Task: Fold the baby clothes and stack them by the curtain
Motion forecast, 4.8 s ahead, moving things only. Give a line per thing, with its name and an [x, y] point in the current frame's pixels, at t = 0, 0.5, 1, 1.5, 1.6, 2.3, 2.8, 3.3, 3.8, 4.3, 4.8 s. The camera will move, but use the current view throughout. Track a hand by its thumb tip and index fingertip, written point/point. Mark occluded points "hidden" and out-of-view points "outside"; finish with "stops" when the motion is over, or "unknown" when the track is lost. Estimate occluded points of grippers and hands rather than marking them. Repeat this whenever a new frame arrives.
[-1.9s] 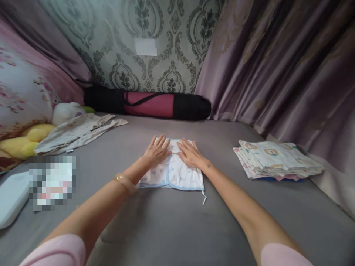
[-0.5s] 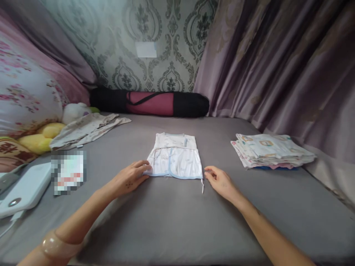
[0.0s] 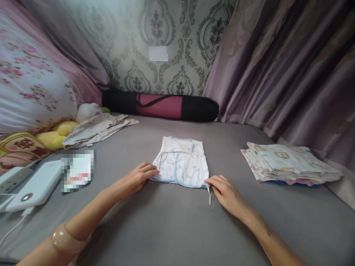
white baby top with blue trim: [181, 163] [182, 159] [184, 147] stops
left hand: [149, 176]/[162, 174] [154, 165]/[160, 164] [162, 136]/[164, 140] [166, 136]/[164, 140] [165, 136]/[165, 140] [164, 135]/[162, 139] [181, 147]/[181, 141] [182, 148]/[180, 141] [187, 147]/[185, 141] [173, 146]/[174, 140] [165, 145]/[168, 140]
right hand: [214, 186]/[204, 184] [213, 180]/[202, 174] [207, 145]/[205, 150] [202, 141]/[202, 146] [201, 142]/[202, 145] [204, 142]/[205, 146] [182, 150]/[181, 142] [184, 149]/[181, 143] [192, 146]/[195, 139] [190, 143]/[191, 137] [183, 145]/[182, 140]

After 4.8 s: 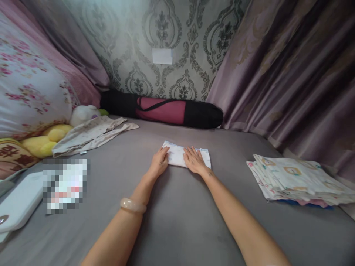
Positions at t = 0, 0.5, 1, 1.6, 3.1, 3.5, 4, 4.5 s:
white baby top with blue trim: [186, 157] [186, 157] [186, 157] [186, 157] [186, 157] [185, 157] [185, 157] [190, 166]
left hand: [166, 155]/[170, 148] [160, 153]/[164, 147] [155, 150]/[159, 145] [153, 151]/[157, 145] [182, 153]/[180, 148] [169, 146]/[171, 145] [169, 146]/[170, 145] [166, 157]/[167, 153]
right hand: [185, 155]/[184, 149] [177, 154]/[179, 147] [166, 151]/[170, 143] [159, 152]/[163, 144] [191, 156]/[192, 149] [205, 153]/[202, 149] [204, 152]/[202, 150] [219, 167]/[214, 161]

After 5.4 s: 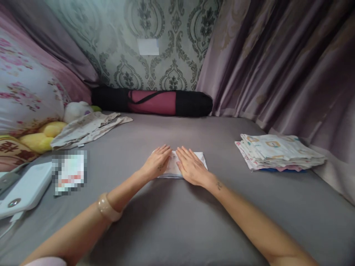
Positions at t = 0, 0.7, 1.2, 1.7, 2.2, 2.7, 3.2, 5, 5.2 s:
left hand: [169, 157]/[173, 151] [178, 165]/[177, 152] [169, 161]/[169, 151] [149, 148]/[152, 145] [142, 146]/[148, 147] [143, 147]/[148, 147] [159, 158]/[162, 150] [164, 157]/[157, 159] unknown
right hand: [179, 163]/[176, 152] [182, 163]/[182, 151] [193, 163]/[194, 152] [173, 161]/[170, 149] [161, 158]/[161, 149] [148, 162]/[151, 150] [170, 160]/[169, 148] [199, 167]/[201, 166] [207, 167]/[208, 166]

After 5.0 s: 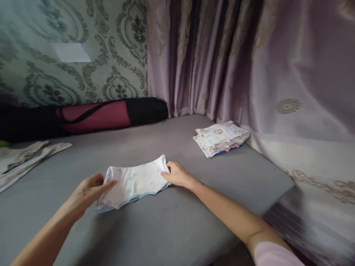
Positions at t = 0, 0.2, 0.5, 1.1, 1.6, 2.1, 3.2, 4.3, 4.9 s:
white baby top with blue trim: [135, 183] [141, 177] [184, 153] [223, 129] [226, 126] [221, 131] stops
right hand: [162, 173]/[164, 172] [169, 171]/[171, 169] [205, 150]/[207, 148] [243, 123]/[238, 120] [245, 123]/[238, 119] [235, 123]/[233, 122] [210, 128]/[212, 127] [163, 167]/[161, 158] [155, 174]/[153, 163]

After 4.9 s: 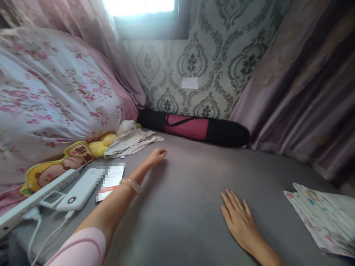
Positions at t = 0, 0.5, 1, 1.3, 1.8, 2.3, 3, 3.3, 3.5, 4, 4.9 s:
cream patterned long-sleeved baby shirt: [132, 142] [150, 150] [182, 166] [217, 183] [238, 202] [241, 219] [241, 207] [240, 204] [235, 201] [233, 184] [224, 192]
right hand: [222, 208]/[221, 193] [223, 207]/[221, 192] [224, 207]/[222, 193] [234, 197]/[239, 175] [262, 193]/[252, 188] [253, 212]/[245, 192] [261, 190]/[255, 189] [264, 198]/[257, 191] [265, 197]/[257, 196] [301, 147]/[283, 143] [279, 145]/[270, 142]

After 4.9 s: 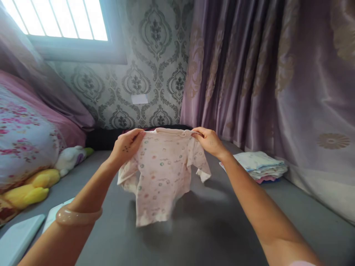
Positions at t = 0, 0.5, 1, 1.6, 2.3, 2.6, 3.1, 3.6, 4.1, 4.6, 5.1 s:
cream patterned long-sleeved baby shirt: [162, 171] [164, 165] [167, 212] [165, 208] [166, 198] [166, 195] stops
left hand: [144, 136]/[146, 136] [122, 154]/[126, 142] [144, 170]/[137, 177] [149, 170]/[146, 174] [157, 162]/[155, 164] [157, 162]/[155, 165] [166, 163]/[167, 161] [181, 167]/[184, 165] [189, 172]/[187, 164] stops
right hand: [191, 134]/[189, 133] [202, 147]/[196, 141] [188, 161]/[188, 164] [179, 169]/[181, 169] [171, 162]/[171, 161] [170, 162]/[170, 162] [201, 172]/[203, 175] [208, 184]/[207, 180] [226, 178]/[220, 176] [188, 172]/[188, 166] [210, 176]/[211, 170]

